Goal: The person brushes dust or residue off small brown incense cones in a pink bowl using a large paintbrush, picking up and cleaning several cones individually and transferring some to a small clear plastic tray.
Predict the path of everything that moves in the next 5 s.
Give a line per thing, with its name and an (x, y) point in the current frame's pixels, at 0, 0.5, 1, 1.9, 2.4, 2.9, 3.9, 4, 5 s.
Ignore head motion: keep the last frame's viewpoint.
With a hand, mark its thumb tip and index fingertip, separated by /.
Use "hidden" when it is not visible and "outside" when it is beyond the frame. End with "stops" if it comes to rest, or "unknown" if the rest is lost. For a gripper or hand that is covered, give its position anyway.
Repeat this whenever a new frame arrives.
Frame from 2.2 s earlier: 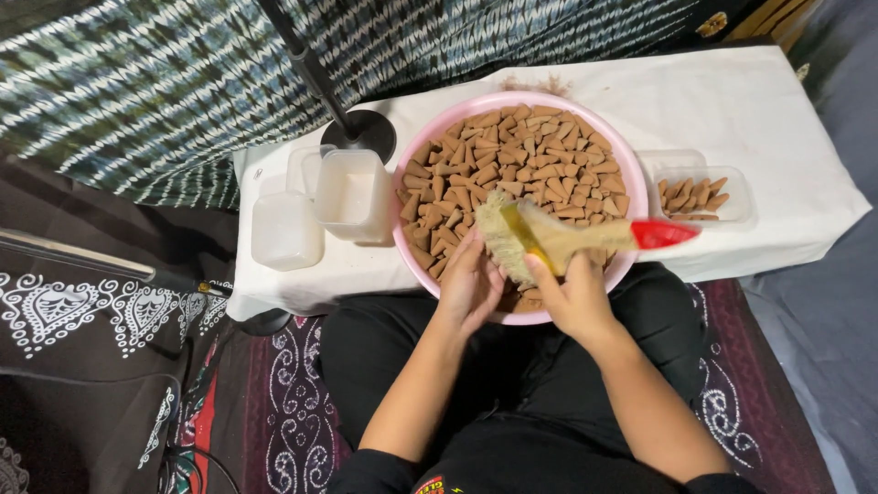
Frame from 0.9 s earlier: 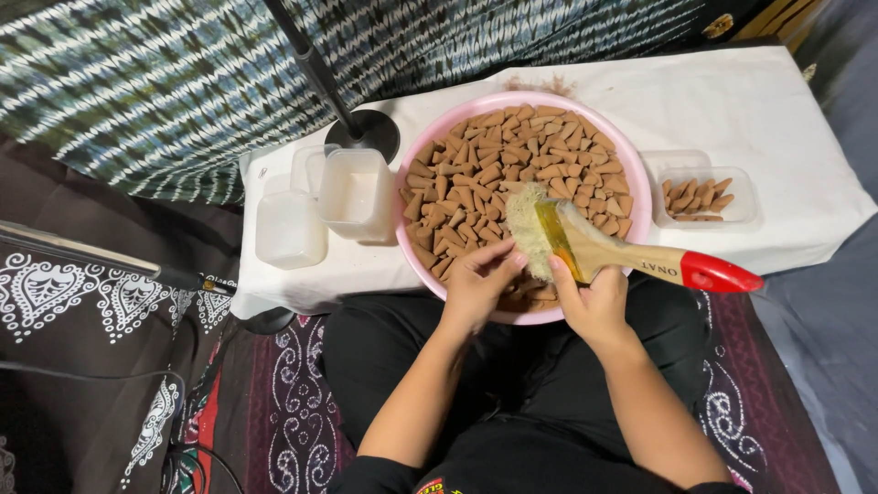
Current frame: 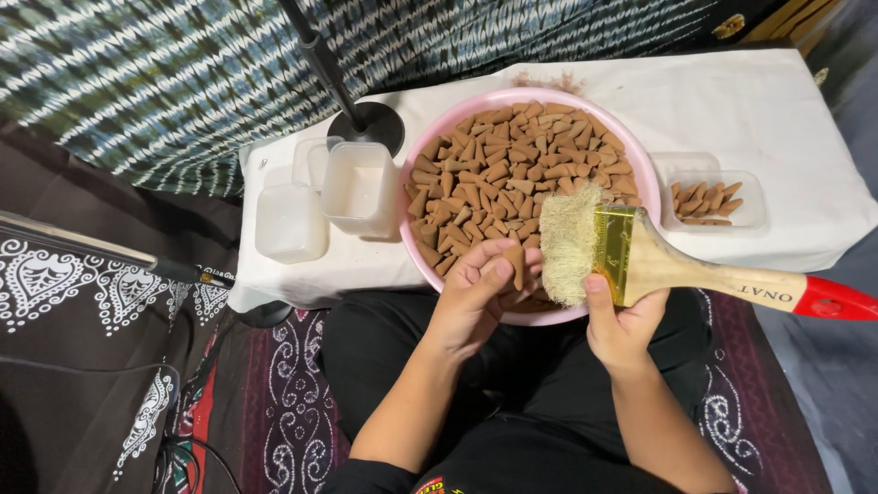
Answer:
large wooden paintbrush with red tip: (672, 266) (675, 246) (628, 210) (580, 276) (580, 276) (580, 276) (580, 276) (580, 276) (718, 239)
small brown incense cone: (516, 265) (492, 242) (505, 251) (657, 222) (748, 205) (729, 217) hidden hidden hidden
left hand: (509, 260)/(517, 241) (484, 234)/(504, 232) (504, 259)/(499, 238) (672, 242)/(676, 226) (721, 211)/(713, 218) (705, 218)/(697, 223) (645, 191)/(674, 196) (587, 201)/(637, 202) (490, 211)/(488, 200)
right hand: (578, 270)/(626, 241) (603, 259)/(648, 227) (581, 221)/(608, 227) (666, 240)/(672, 232) (767, 213)/(770, 198) (745, 216)/(746, 208) (756, 230)/(757, 213) (654, 278)/(641, 258) (655, 243)/(704, 223)

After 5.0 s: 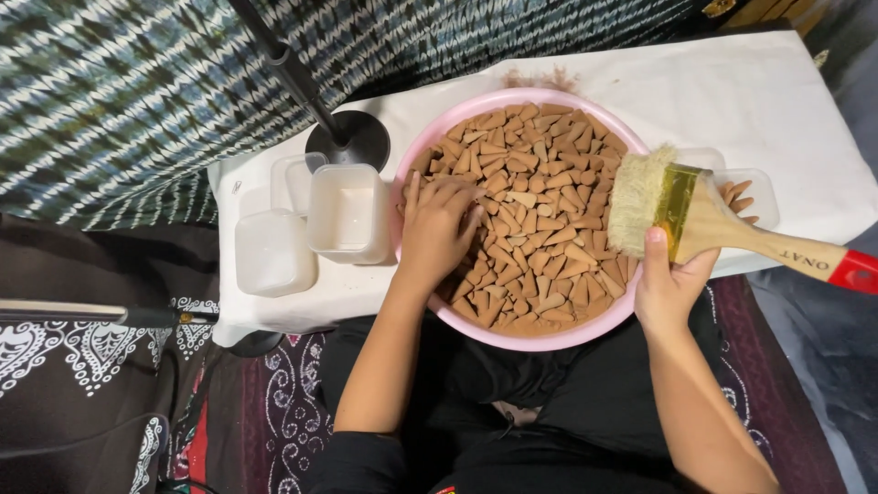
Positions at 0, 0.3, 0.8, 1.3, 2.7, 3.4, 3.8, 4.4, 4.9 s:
large wooden paintbrush with red tip: (723, 225) (702, 234) (695, 227) (601, 278) (586, 246) (575, 250) (654, 270) (575, 245) (563, 232)
small brown incense cone: hidden hidden (474, 217) hidden hidden (487, 240) hidden hidden hidden
left hand: (485, 208)/(482, 196) (492, 220)/(492, 204) (469, 227)/(465, 189) (493, 239)/(493, 223) (490, 244)/(485, 224) (495, 249)/(488, 225) (480, 242)/(479, 215) (486, 239)/(493, 211) (481, 248)/(490, 231)
right hand: (656, 230)/(705, 207) (638, 236)/(678, 215) (612, 240)/(663, 226) (540, 277)/(554, 247) (517, 253)/(551, 211) (523, 247)/(540, 224) (581, 251)/(625, 214) (518, 252)/(539, 217) (506, 257)/(534, 247)

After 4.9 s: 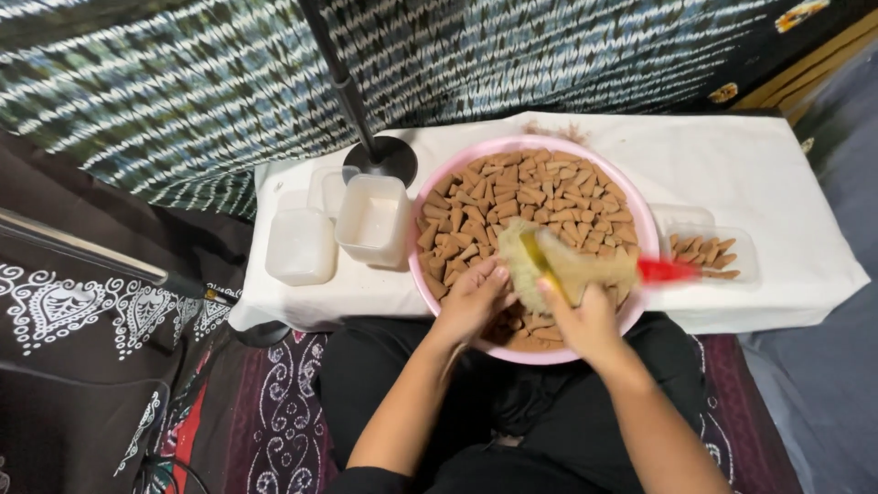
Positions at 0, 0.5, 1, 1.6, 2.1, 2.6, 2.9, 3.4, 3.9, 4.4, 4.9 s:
large wooden paintbrush with red tip: (583, 269) (597, 262) (604, 282) (661, 305) (654, 310) (702, 302) (602, 290) (608, 300) (661, 305) (644, 310) (615, 267)
small brown incense cone: hidden hidden hidden (499, 278) (504, 280) (492, 268) (491, 267) (488, 266) (486, 264) (510, 281) (514, 282)
left hand: (504, 275)/(513, 261) (513, 273)/(527, 260) (516, 286)/(517, 262) (504, 284)/(487, 237) (506, 285)/(490, 238) (504, 278)/(498, 249) (499, 277)/(507, 251) (522, 281)/(535, 255) (494, 273)/(502, 250) (515, 291)/(513, 267) (520, 292)/(501, 247)
right hand: (526, 285)/(553, 281) (551, 281)/(579, 251) (550, 306)/(570, 274) (596, 304)/(617, 279) (584, 302)/(610, 271) (633, 288)/(660, 261) (548, 302)/(566, 278) (547, 301)/(571, 274) (582, 301)/(608, 277) (577, 304)/(593, 284) (558, 285)/(585, 262)

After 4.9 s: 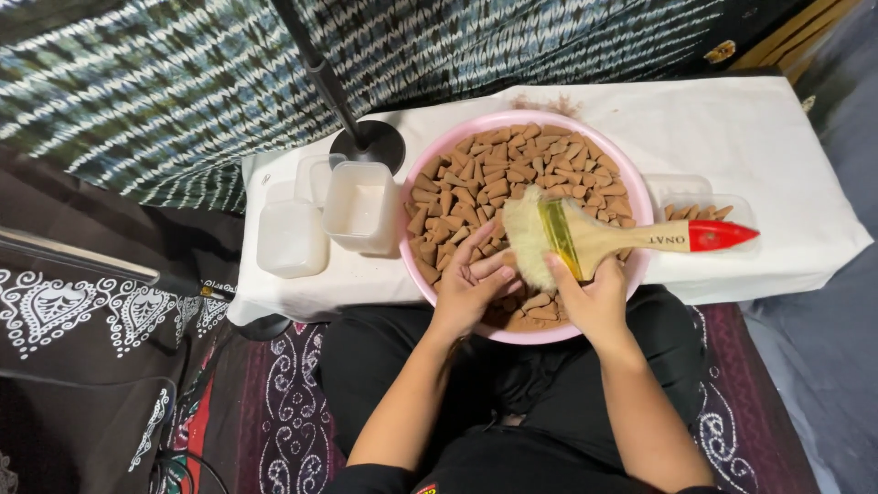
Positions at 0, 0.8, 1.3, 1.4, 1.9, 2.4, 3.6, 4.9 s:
large wooden paintbrush with red tip: (606, 239) (593, 266) (581, 286) (621, 261) (567, 297) (584, 279) (635, 277) (565, 302)
left hand: (511, 269)/(491, 226) (500, 265)/(498, 243) (503, 273)/(501, 251) (499, 268)/(502, 244) (491, 251)/(490, 224) (488, 257)/(486, 236) (523, 288)/(512, 239) (463, 257)/(480, 238)
right hand: (550, 260)/(576, 236) (545, 275)/(577, 245) (528, 281)/(553, 250) (571, 265)/(588, 255) (527, 282)/(530, 284) (538, 269)/(558, 255) (564, 275)/(591, 251) (549, 275)/(555, 256)

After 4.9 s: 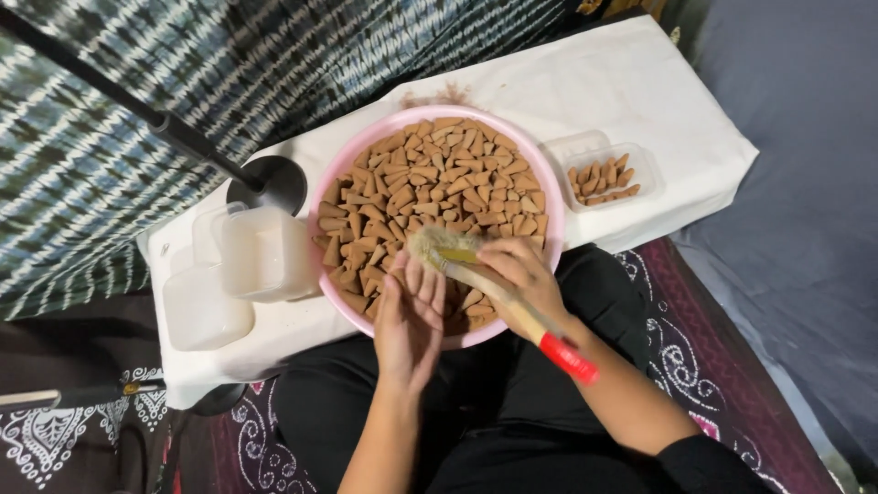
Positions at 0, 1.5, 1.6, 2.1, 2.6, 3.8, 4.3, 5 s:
large wooden paintbrush with red tip: (499, 295) (494, 302) (494, 302) (494, 302) (481, 279) (466, 257) (479, 214) (519, 174)
left hand: (388, 278)/(404, 253) (586, 221)/(589, 203) (583, 229)/(590, 196) (590, 224)/(591, 198) (418, 252)/(416, 241) (396, 251)/(388, 229) (411, 236)/(401, 217) (436, 222)/(430, 207)
right hand: (475, 274)/(475, 254) (622, 187)/(631, 181) (620, 184)/(626, 182) (615, 184)/(614, 184) (512, 276)/(494, 249) (474, 268)/(461, 218) (487, 227)/(475, 184) (513, 202)/(541, 206)

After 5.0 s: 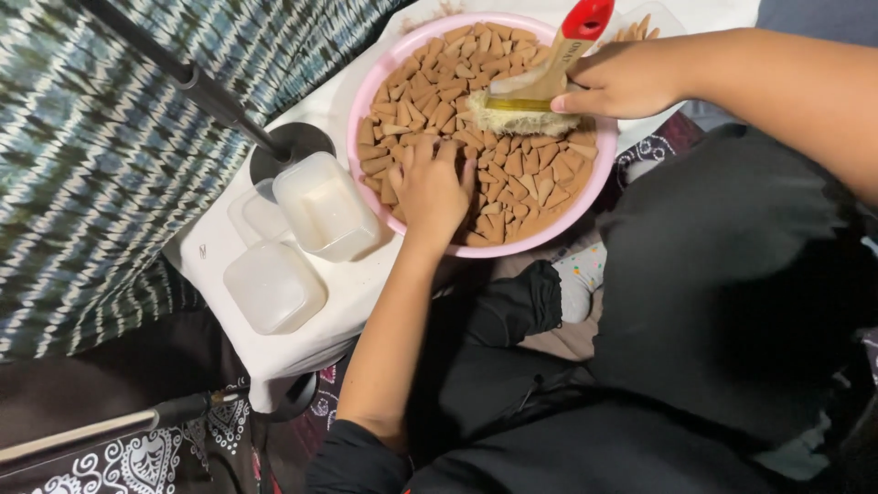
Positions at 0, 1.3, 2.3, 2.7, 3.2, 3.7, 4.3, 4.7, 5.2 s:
large wooden paintbrush with red tip: (546, 80) (605, 146) (571, 179) (546, 200) (531, 221) (569, 179) (548, 202) stops
small brown incense cone: hidden (493, 220) (481, 254) (478, 252) (474, 251) (470, 249) (466, 248) stops
left hand: (470, 159)/(457, 148) (503, 230)/(494, 218) (487, 255)/(470, 235) (486, 250)/(471, 233) (479, 257)/(469, 236) (471, 255)/(460, 240) (481, 253)/(479, 240) (486, 258)/(467, 231) (472, 251)/(471, 237)
right hand: (554, 105)/(579, 107) (573, 164)/(564, 138) (529, 195)/(534, 167) (503, 229)/(498, 201) (499, 248)/(498, 231) (525, 218)/(529, 168) (511, 237)/(501, 205) (506, 242)/(506, 209) (510, 238)/(511, 208)

